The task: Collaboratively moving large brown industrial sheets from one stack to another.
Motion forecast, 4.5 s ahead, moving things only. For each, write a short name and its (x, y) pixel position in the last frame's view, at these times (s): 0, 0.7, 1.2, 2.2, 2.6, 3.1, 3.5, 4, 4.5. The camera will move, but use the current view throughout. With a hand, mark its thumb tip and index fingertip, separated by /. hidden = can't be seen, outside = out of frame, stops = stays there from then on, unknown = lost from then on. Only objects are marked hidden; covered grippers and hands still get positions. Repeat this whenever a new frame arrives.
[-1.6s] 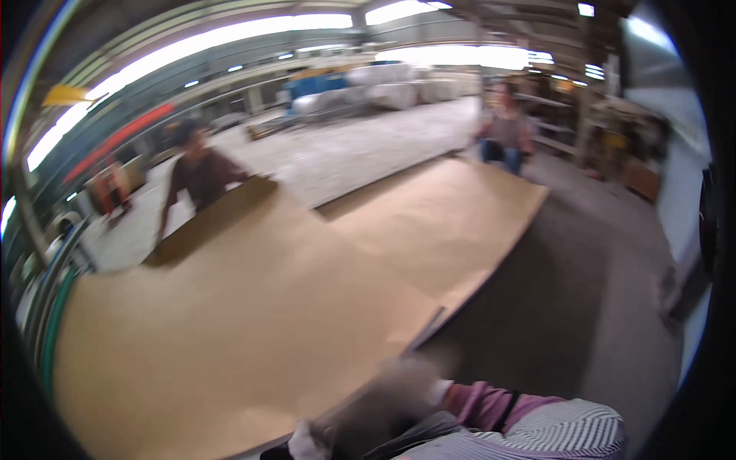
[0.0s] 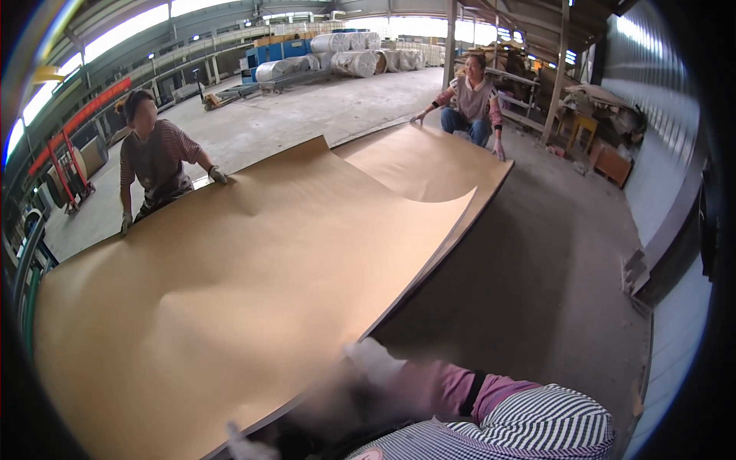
large brown sheet: (224, 287) (253, 263) (334, 232) (337, 267) (345, 260) (337, 251) (324, 256) (296, 260) (283, 260)
large brown sheet: hidden hidden hidden (113, 318) (113, 318) (113, 318) (113, 318) (99, 374) (101, 376)
left hand: (230, 425)/(241, 418) (150, 455)/(151, 453) (194, 436)/(202, 438) (288, 426)/(282, 423) (293, 397)/(292, 396) (294, 383)/(296, 384) (290, 396)/(295, 399) (187, 442)/(194, 440) (180, 438)/(186, 449)
right hand: (345, 347)/(346, 359) (359, 278)/(364, 296) (489, 188)/(485, 192) (415, 306)/(416, 310) (444, 286)/(440, 293) (409, 298)/(410, 298) (407, 298)/(410, 302) (342, 324)/(342, 326) (327, 362)/(329, 365)

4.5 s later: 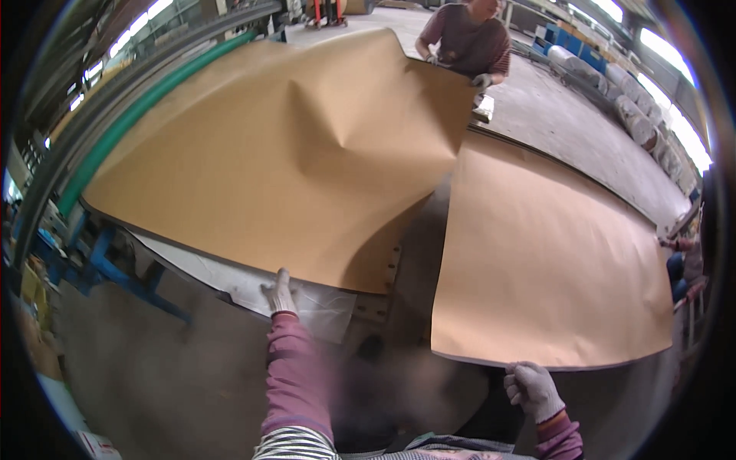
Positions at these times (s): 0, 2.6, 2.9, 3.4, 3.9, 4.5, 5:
large brown sheet: (563, 253) (628, 357) (628, 357) hidden hidden hidden hidden
large brown sheet: (276, 161) (653, 302) (613, 300) (628, 309) (603, 277) (560, 277) (577, 266)
left hand: (276, 274)/(264, 282) (310, 336)/(317, 329) (306, 321)/(315, 315) (406, 362)/(411, 355) (415, 345)/(422, 336) (359, 300)/(368, 312) (450, 324)/(448, 319)
right hand: (518, 368)/(514, 371) (680, 320)/(674, 326) (687, 324)/(686, 318) unknown

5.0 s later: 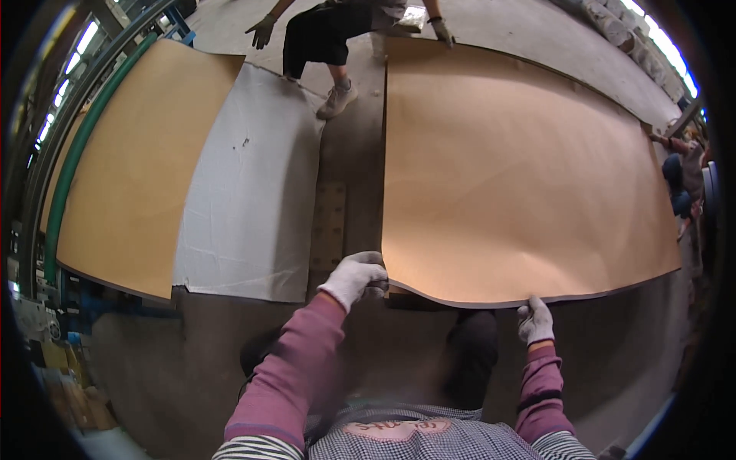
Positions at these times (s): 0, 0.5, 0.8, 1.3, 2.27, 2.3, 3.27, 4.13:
large brown sheet: (535, 178) (506, 167) (474, 157) (448, 286) hidden hidden hidden hidden
large brown sheet: (138, 167) (144, 194) (151, 213) (90, 204) (268, 254) (293, 240) (381, 231) (189, 206)
left hand: (382, 272)/(385, 264) (238, 289)/(228, 286) (195, 295)/(205, 289) (140, 289)/(161, 288) (473, 334)/(484, 339) (472, 337)/(484, 344) (257, 312)/(277, 306) (211, 315)/(214, 293)
right hand: (533, 295)/(532, 296) (538, 298)/(534, 302) (534, 275)/(530, 283) (383, 335)/(377, 323) (523, 323)/(517, 314) (530, 323)/(525, 314) (632, 312)/(629, 304) (550, 307)/(544, 311)

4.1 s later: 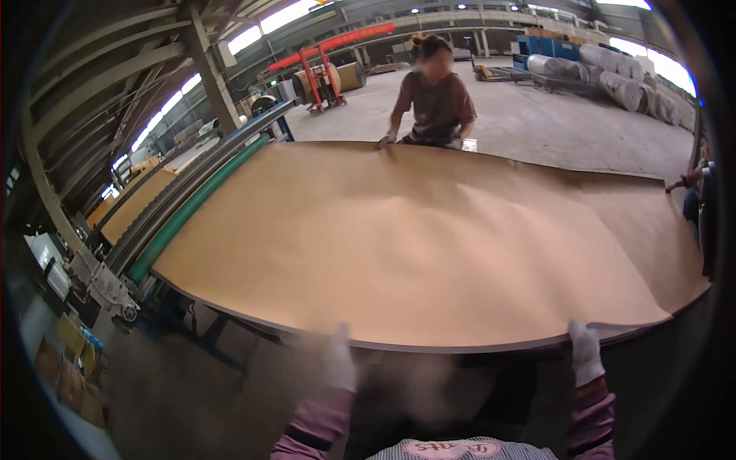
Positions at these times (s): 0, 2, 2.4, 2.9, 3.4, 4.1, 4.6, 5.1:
large brown sheet: (397, 242) (575, 241) (563, 256) (548, 249) (525, 260) (665, 244) stops
large brown sheet: hidden (345, 203) (345, 203) (345, 203) (278, 262) (280, 220) (384, 260) (345, 258)
left hand: (350, 329)/(349, 321) (474, 338)/(468, 340) (461, 355)/(462, 358) (451, 353)/(450, 358) (283, 361)/(287, 363) (330, 288)/(338, 298) (412, 343)/(420, 348) (458, 353)/(469, 356)
right hand: (571, 324)/(569, 329) (562, 328)/(562, 330) (623, 328)/(611, 334) (572, 345)/(571, 348) (573, 332)/(573, 339) (500, 374)/(497, 363) (448, 377)/(461, 356) (510, 348)/(509, 352)

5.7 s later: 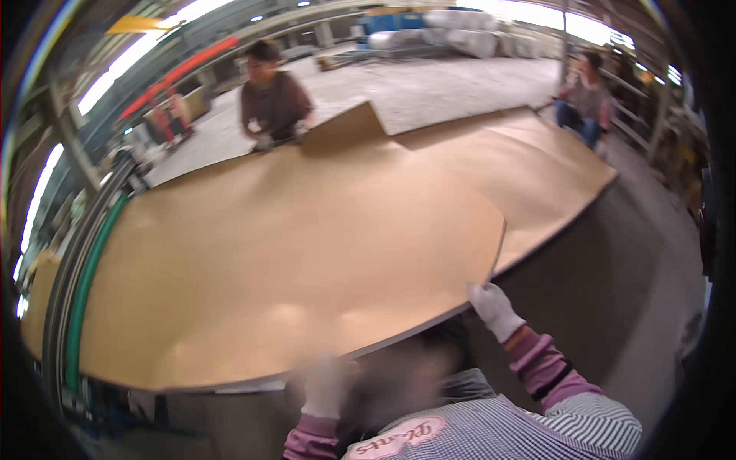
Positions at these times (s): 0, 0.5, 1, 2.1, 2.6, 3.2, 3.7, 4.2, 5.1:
large brown sheet: (276, 259) (359, 230) (229, 279) (358, 194) (457, 187) (445, 200) (423, 206) (430, 220) (354, 255)
large brown sheet: hidden hidden hidden hidden hidden (135, 256) (135, 256) (135, 256) (149, 280)
left hand: (325, 356)/(334, 356) (417, 324)/(429, 328) (336, 345)/(337, 338) (153, 351)/(157, 351) (354, 335)/(344, 343) (353, 358)/(351, 356) (372, 337)/(373, 341) (312, 346)/(316, 352) (180, 347)/(191, 350)
right hand: (468, 289)/(467, 294) (426, 307)/(423, 322) (492, 263)/(486, 267) (543, 144)/(549, 157) (580, 210)/(566, 208) (539, 267)/(534, 273) (511, 275)/(511, 278) (527, 264)/(524, 270) (416, 335)/(416, 335)

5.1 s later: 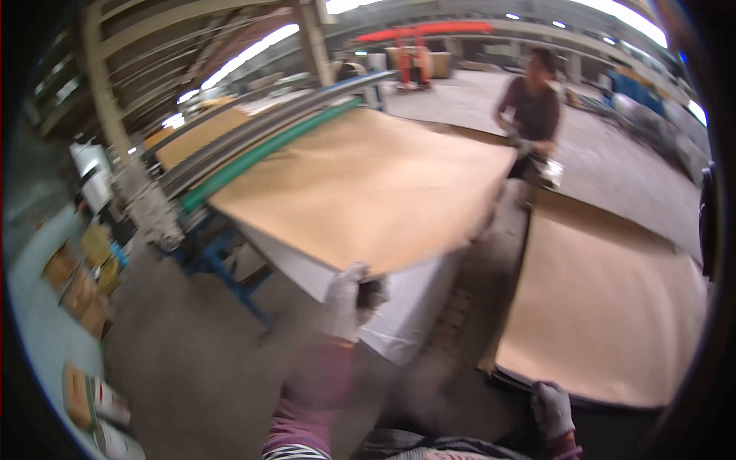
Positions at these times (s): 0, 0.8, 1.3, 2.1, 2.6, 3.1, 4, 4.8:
large brown sheet: (362, 184) (454, 243) (490, 250) (515, 262) (490, 244) (545, 231) (592, 284) (604, 327)
left hand: (367, 263)/(377, 273) (471, 351)/(477, 363) (490, 363)/(498, 368) (504, 357)/(510, 365) (496, 351)/(506, 354) (434, 302)/(440, 300) (338, 290)/(336, 294) (428, 339)/(428, 342)
right hand: (540, 396)/(539, 395) (485, 383)/(491, 366) (552, 388)/(553, 387) (583, 389)/(567, 390) (603, 374)/(592, 389) (684, 321)/(676, 335) (651, 389)/(649, 386) (611, 412)/(605, 416)

